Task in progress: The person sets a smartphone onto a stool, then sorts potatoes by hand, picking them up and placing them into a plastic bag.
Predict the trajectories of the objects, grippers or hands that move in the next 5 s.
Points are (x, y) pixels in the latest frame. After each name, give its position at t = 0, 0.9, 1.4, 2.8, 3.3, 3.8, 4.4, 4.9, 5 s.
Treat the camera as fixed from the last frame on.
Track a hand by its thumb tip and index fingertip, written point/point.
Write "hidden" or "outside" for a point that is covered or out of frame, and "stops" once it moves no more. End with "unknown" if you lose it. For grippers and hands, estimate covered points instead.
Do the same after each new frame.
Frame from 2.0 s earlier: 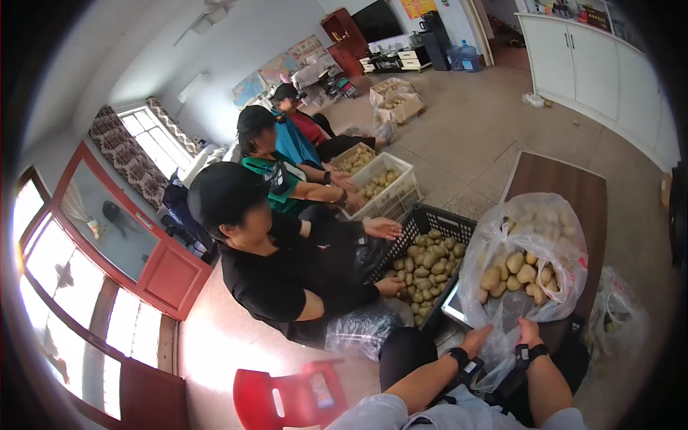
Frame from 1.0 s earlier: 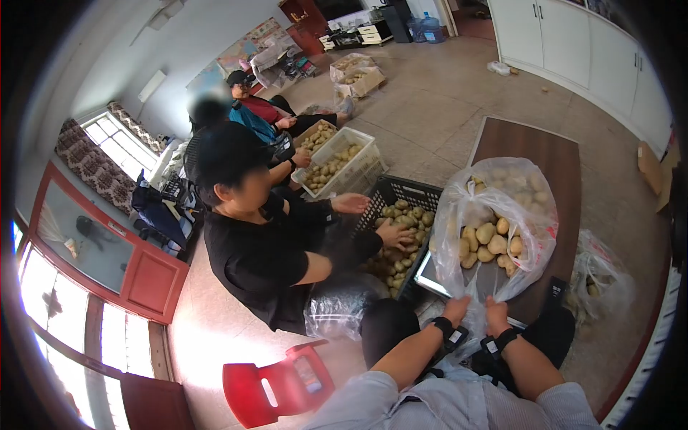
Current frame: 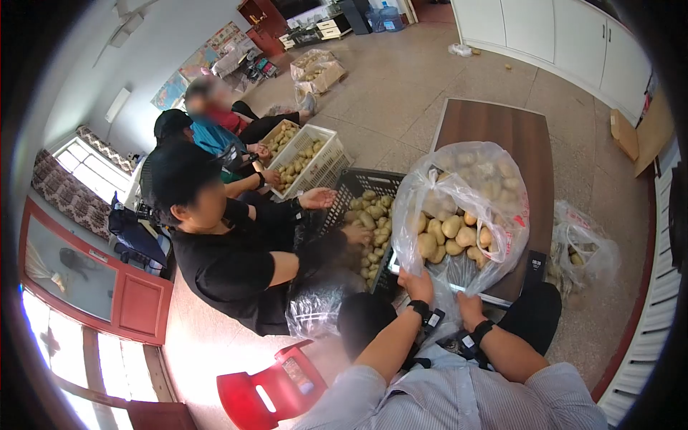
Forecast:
left hand: (423, 272)/(400, 267) (418, 265)/(405, 257) (406, 266)/(392, 272) (386, 221)/(382, 212) (389, 220)/(388, 211) (387, 221)/(389, 216) (393, 227)/(394, 222) (437, 289)/(436, 276) (433, 302)/(433, 289)
right hand: (459, 293)/(459, 298) (465, 287)/(464, 294) (476, 295)/(483, 301) (482, 215)/(485, 213) (505, 184)/(512, 184) (502, 202)/(509, 197) (481, 247)/(485, 244) (456, 239)/(468, 212) (448, 224)/(460, 194)

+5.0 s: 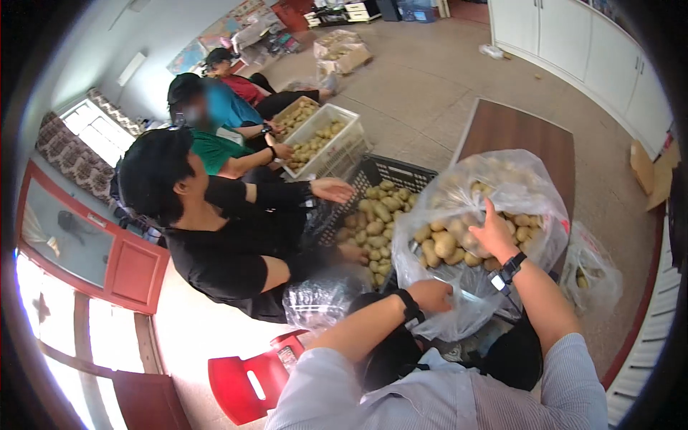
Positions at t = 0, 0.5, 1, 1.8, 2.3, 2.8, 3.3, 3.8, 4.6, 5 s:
yellow-brown potato: hidden hidden hidden hidden (494, 268) (485, 278) (482, 277) (458, 278) (377, 235) (371, 241)
left hand: (448, 308)/(448, 294) (438, 316)/(443, 303) (451, 297)/(451, 282) (453, 287)/(451, 277) (458, 289)/(455, 280) (455, 285)/(453, 275) (456, 278)/(448, 266) (459, 264)/(456, 265) (368, 227)/(372, 226) (366, 234)/(370, 234)
right hand: (474, 230)/(490, 200) (473, 189)/(479, 183) (482, 215)/(489, 187) (495, 286)/(502, 266) (492, 284)/(500, 263) (488, 288)/(498, 275) (479, 278)/(486, 276) (466, 271)/(464, 282) (489, 273)/(497, 249) (485, 281)/(486, 266)

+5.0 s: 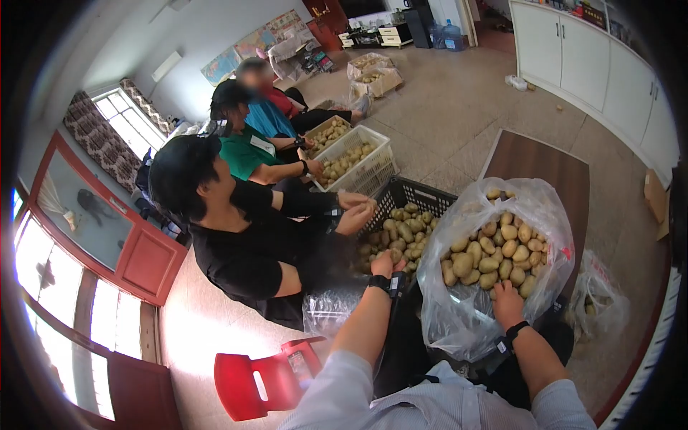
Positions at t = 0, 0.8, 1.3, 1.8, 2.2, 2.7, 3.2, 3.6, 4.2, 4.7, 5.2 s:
yellow-brown potato: (497, 292) (486, 286) (451, 274) (425, 252) (405, 254) (398, 258) (394, 257) hidden hidden hidden hidden
yellow-brown potato: hidden hidden hidden (507, 270) (505, 280) (503, 291) (501, 290) (496, 291) (457, 276) (442, 262) (405, 253)
left hand: (389, 250)/(393, 250) (415, 245)/(419, 247) (452, 257)/(456, 265) (419, 239)/(428, 244) (396, 242)/(406, 247) (393, 247)/(398, 247) (390, 252)/(394, 252) (401, 245)/(406, 244) (456, 259)/(461, 264) (441, 248)/(447, 253) (400, 242)/(406, 244)
right hand: (498, 301)/(499, 287) (481, 294)/(484, 282) (455, 265)/(455, 264) (506, 276)/(515, 260) (510, 291)/(516, 272) (503, 302)/(508, 287) (495, 297)/(505, 284) (490, 297)/(497, 288) (462, 269)/(459, 285) (482, 277)/(483, 283) (522, 290)/(533, 279)

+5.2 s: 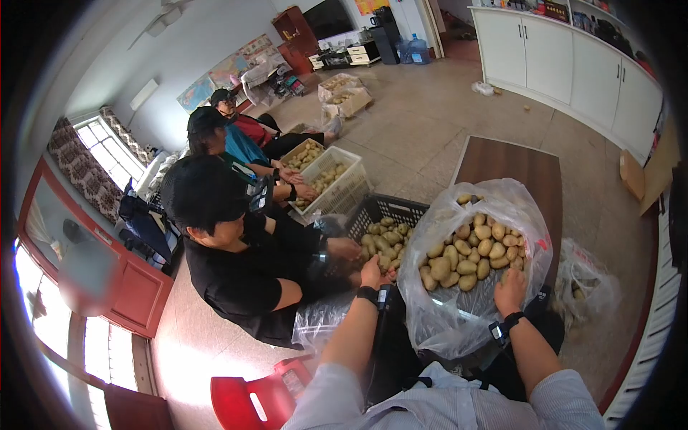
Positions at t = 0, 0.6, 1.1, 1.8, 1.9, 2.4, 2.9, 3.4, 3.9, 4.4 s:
yellow-brown potato: (507, 278) (508, 277) (502, 282) (484, 290) (481, 287) (431, 279) (395, 259) (375, 267) hidden hidden
yellow-brown potato: hidden hidden hidden hidden hidden hidden hidden hidden (480, 287) (430, 278)
left hand: (377, 254)/(384, 255) (369, 259)/(373, 260) (374, 270)/(368, 270) (376, 258)/(379, 259) (385, 256)/(388, 256) (421, 264)/(427, 268) (388, 253)/(396, 254) (370, 260)/(374, 261) (382, 257)/(385, 258) (421, 261)/(426, 268)
right hand: (501, 283)/(510, 272) (506, 284)/(514, 273) (503, 288)/(505, 276) (483, 297)/(487, 282) (479, 295)/(482, 282) (435, 278)/(439, 280) (483, 283)/(489, 271) (496, 291)/(495, 279) (484, 280)/(477, 276) (435, 272)/(434, 271)

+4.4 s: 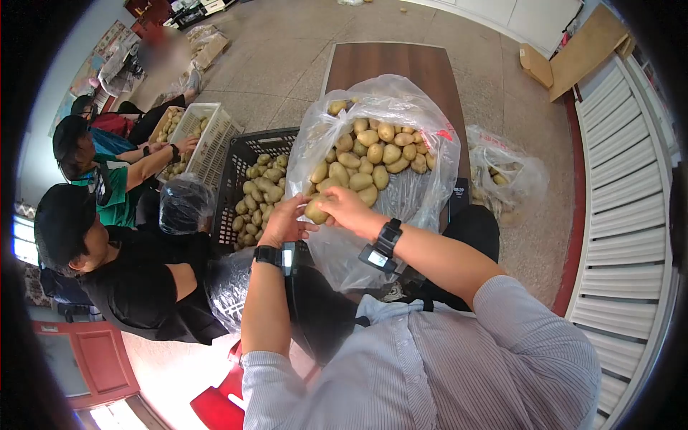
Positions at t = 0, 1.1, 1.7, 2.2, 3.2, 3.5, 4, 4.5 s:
yellow-brown potato: (317, 210) (266, 216) hidden hidden hidden hidden hidden hidden
yellow-brown potato: hidden hidden (395, 202) (352, 196) (268, 209) (266, 213) hidden hidden
yellow-brown potato: hidden hidden hidden hidden (415, 162) (418, 161) (412, 170) (398, 188)
left hand: (300, 195)/(311, 200) (258, 207)/(263, 208) (253, 214)/(258, 212) (278, 195)/(287, 195) (259, 204)/(266, 202) (257, 208)/(264, 207) (270, 213)/(266, 226) (275, 222)/(267, 227)
right hand: (319, 202)/(320, 200) (413, 197)/(423, 182) (399, 210)/(400, 194) (350, 199)/(357, 201) (413, 170)/(421, 153) (417, 167)/(428, 150) (412, 181)/(417, 158) (402, 200)/(403, 177)

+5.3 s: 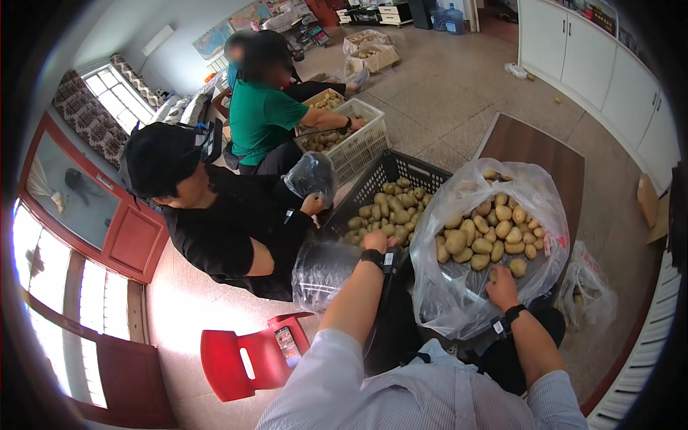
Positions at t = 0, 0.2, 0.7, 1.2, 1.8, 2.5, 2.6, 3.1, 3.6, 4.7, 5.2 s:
yellow-brown potato: (492, 275) (493, 269) (442, 243) (399, 228) (392, 230) hidden hidden hidden hidden hidden hidden
yellow-brown potato: (456, 242) (456, 242) (456, 242) (456, 242) (454, 239) (464, 250) (463, 248) (429, 243) (399, 227) hidden hidden
yellow-brown potato: hidden hidden hidden hidden hidden hidden hidden hidden (463, 260) (442, 250) (445, 251)
left hand: (389, 223)/(389, 229) (393, 220)/(398, 225) (436, 230)/(442, 239) (396, 218)/(401, 221) (385, 222)/(387, 223) (405, 223)/(408, 225) (411, 224)/(413, 227) (428, 224)/(436, 238) (390, 216)/(400, 222) (423, 231)/(420, 238) (432, 243)/(418, 243)
right hand: (492, 284)/(495, 268) (492, 276)/(495, 264) (445, 247)/(447, 251) (475, 264)/(480, 253) (460, 254)/(453, 237) (460, 258)/(464, 239) (456, 254)/(463, 240) (433, 241)/(437, 235) (462, 269)/(466, 255) (435, 270)/(433, 259) (435, 265)/(437, 259)

